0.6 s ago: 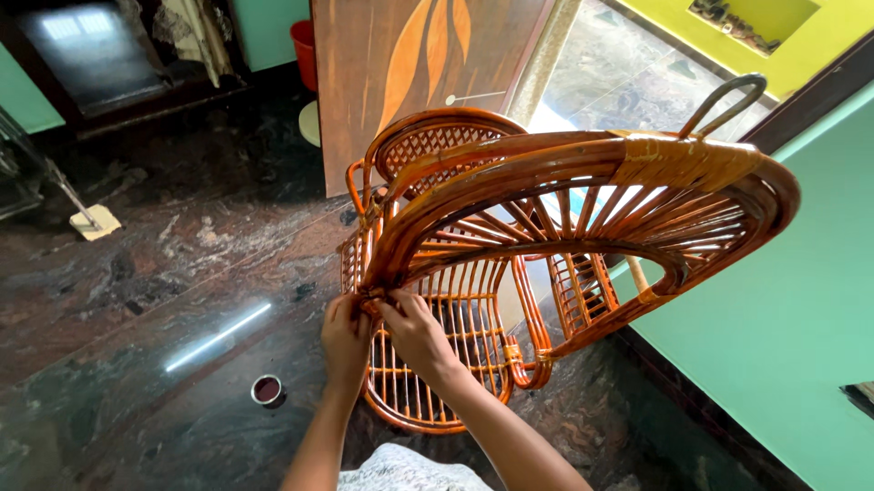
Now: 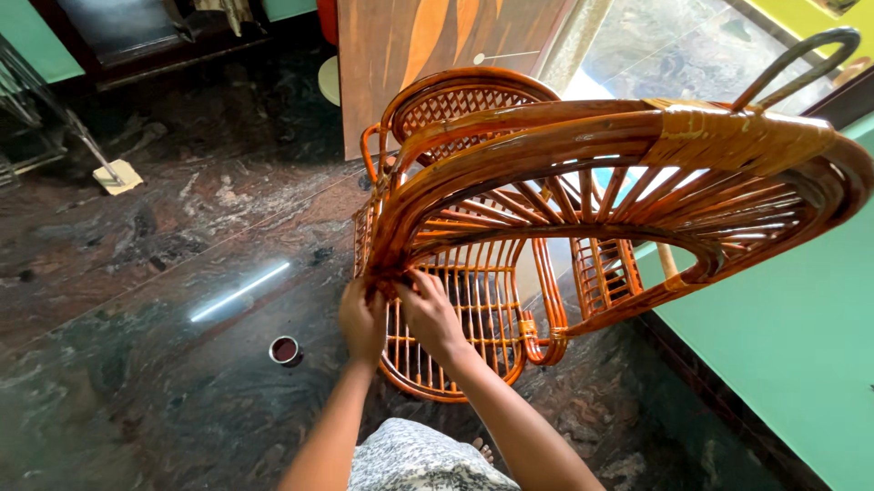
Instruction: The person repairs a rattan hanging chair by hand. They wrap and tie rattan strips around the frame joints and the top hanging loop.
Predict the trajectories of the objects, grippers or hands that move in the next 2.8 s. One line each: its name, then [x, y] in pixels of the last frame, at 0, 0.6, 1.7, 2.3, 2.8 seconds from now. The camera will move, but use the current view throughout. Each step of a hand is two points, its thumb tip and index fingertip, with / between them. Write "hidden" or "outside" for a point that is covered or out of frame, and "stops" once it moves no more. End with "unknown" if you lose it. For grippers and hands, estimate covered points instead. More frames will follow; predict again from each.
small reddish-brown stained rag: [384, 282] [402, 287] [490, 258] [563, 250] [619, 258]
left hand: [377, 291]/[373, 280] [387, 297]/[392, 285] [472, 262]/[473, 241] [542, 245]/[544, 230] [602, 262]/[598, 245]
right hand: [409, 299]/[398, 282] [417, 299]/[410, 282] [515, 243]/[514, 221] [588, 246]/[587, 226] [643, 267]/[643, 251]

